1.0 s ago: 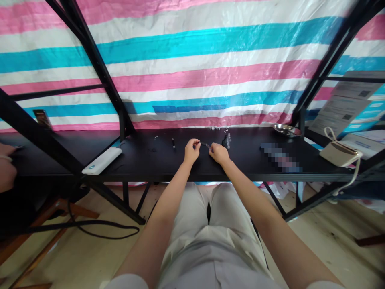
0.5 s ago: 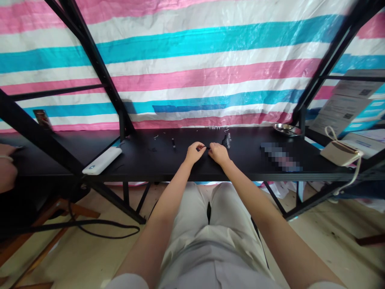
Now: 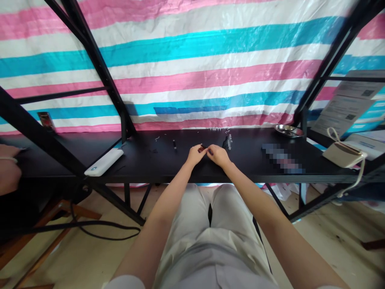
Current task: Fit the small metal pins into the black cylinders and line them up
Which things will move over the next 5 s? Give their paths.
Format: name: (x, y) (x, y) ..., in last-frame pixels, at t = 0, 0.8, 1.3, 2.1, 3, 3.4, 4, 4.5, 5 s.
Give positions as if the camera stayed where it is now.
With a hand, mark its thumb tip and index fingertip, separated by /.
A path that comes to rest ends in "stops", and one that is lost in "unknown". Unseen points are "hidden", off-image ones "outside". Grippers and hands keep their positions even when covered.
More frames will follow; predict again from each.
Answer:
small black cylinder: (203, 149) hidden hidden (188, 143) (179, 143) stops
small black cylinder: hidden hidden hidden hidden hidden hidden hidden (213, 144) (204, 143)
small metal pin: hidden hidden hidden hidden hidden hidden hidden (224, 143) (213, 144)
left hand: (207, 150)/(205, 152) (180, 147)/(179, 149) (185, 148)/(188, 139) (187, 147)/(187, 146) (182, 147)/(179, 148) (182, 148)/(178, 150) (219, 148)/(225, 138) (215, 145)/(214, 143) (205, 145)/(205, 143)
right hand: (208, 151)/(208, 151) (208, 152)/(206, 151) (208, 152)/(206, 151) (209, 152)/(206, 151) (210, 149)/(208, 148) (233, 142)/(232, 139) (229, 149)/(231, 147) (224, 148)/(224, 149) (218, 148)/(216, 148)

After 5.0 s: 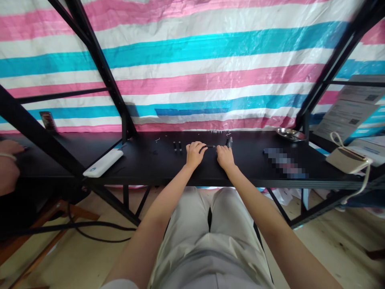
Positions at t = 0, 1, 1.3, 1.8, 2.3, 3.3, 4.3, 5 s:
small black cylinder: (205, 146) (208, 150) (209, 151) (196, 146) (189, 147) stops
left hand: (206, 148)/(206, 146) (206, 150)/(207, 149) (209, 152)/(207, 151) (198, 149)/(196, 152) (190, 151)/(189, 153) (187, 150)/(186, 151) (222, 150)/(227, 140) (213, 148)/(213, 146)
right hand: (219, 151)/(217, 151) (212, 152)/(211, 152) (210, 154)/(211, 154) (208, 156)/(210, 156) (209, 155)/(209, 156) (230, 153)/(231, 151) (227, 149)/(233, 147) (229, 149)/(233, 148)

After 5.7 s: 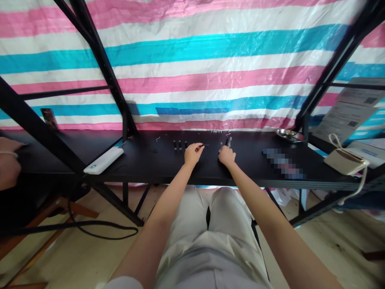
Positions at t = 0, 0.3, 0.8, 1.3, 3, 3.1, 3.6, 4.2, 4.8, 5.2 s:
small black cylinder: (202, 147) (202, 147) (204, 147) (210, 149) (205, 147) (202, 146) (191, 146) stops
small metal pin: (221, 144) (214, 146) (211, 147) hidden hidden hidden hidden hidden hidden hidden
left hand: (203, 147)/(203, 145) (204, 147)/(204, 145) (206, 148)/(206, 144) (209, 154)/(210, 145) (183, 141)/(190, 143) (177, 142)/(186, 144) (175, 143)/(183, 146) (182, 142)/(189, 147) (191, 143)/(195, 149) (192, 144)/(196, 149)
right hand: (221, 151)/(222, 150) (216, 153)/(217, 152) (216, 152)/(216, 152) (213, 153)/(215, 153) (203, 152)/(205, 153) (200, 151)/(202, 152) (190, 149)/(192, 149) (213, 153)/(211, 153) (229, 140)/(233, 140) (230, 139)/(232, 140)

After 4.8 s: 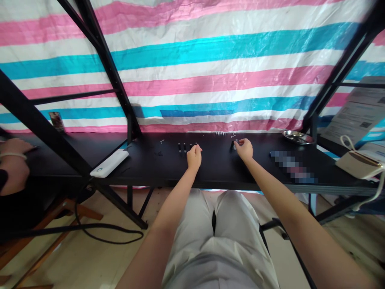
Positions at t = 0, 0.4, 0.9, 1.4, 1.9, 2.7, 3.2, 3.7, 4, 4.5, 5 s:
small black cylinder: hidden (232, 146) (233, 144) (226, 146) (208, 149) (207, 146) (205, 147) (205, 146) (206, 150) (208, 151) (212, 151)
left hand: (197, 146)/(202, 152) (198, 146)/(202, 152) (199, 146)/(203, 153) (204, 148)/(206, 152) (208, 152)/(211, 149) (210, 147)/(210, 148) (208, 148)/(208, 146) (206, 146)/(205, 145) (207, 147)/(205, 148) (210, 148)/(208, 149) (211, 151)/(212, 148)
right hand: (236, 142)/(239, 142) (237, 141)/(238, 142) (233, 144)/(232, 143) (226, 145)/(225, 144) (211, 152)/(210, 151) (218, 143)/(215, 145) (216, 143)/(214, 144) (219, 145)/(218, 145) (220, 148)/(219, 146) (218, 151)/(215, 149) (218, 155)/(215, 151)

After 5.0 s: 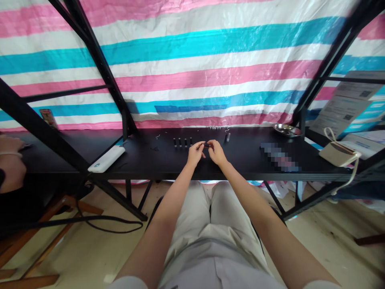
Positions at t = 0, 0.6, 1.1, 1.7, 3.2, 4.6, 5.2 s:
small black cylinder: (205, 144) (206, 146) (207, 146) (205, 147) (195, 141) stops
small black cylinder: (226, 138) (226, 138) (226, 138) (226, 138) (226, 137) (207, 147) (201, 145)
left hand: (204, 145)/(205, 142) (205, 146)/(208, 144) (206, 148)/(206, 148) (204, 146)/(204, 147) (189, 144)/(192, 145) (207, 151)/(208, 144) (203, 146)/(201, 145)
right hand: (210, 148)/(208, 144) (210, 152)/(207, 139) (209, 152)/(208, 139) (206, 149)/(204, 148) (219, 150)/(221, 149) (210, 149)/(210, 148) (210, 148)/(208, 148)

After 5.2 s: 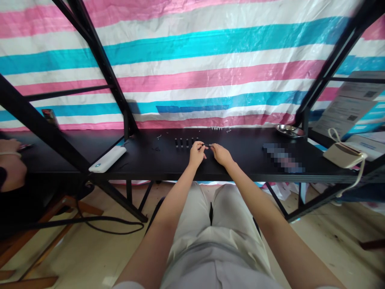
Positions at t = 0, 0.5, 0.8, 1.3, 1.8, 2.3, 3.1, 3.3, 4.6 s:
left hand: (205, 146)/(204, 145) (205, 145)/(203, 145) (209, 149)/(207, 149) (195, 142)/(197, 145) (190, 143)/(195, 146) (199, 146)/(201, 146) (218, 158)/(217, 151) (218, 158)/(217, 151) (205, 155)/(208, 154)
right hand: (212, 148)/(210, 148) (213, 148)/(212, 149) (213, 149)/(211, 146) (209, 147)/(209, 147) (201, 146)/(202, 145) (206, 150)/(207, 146) (223, 153)/(223, 148) unknown

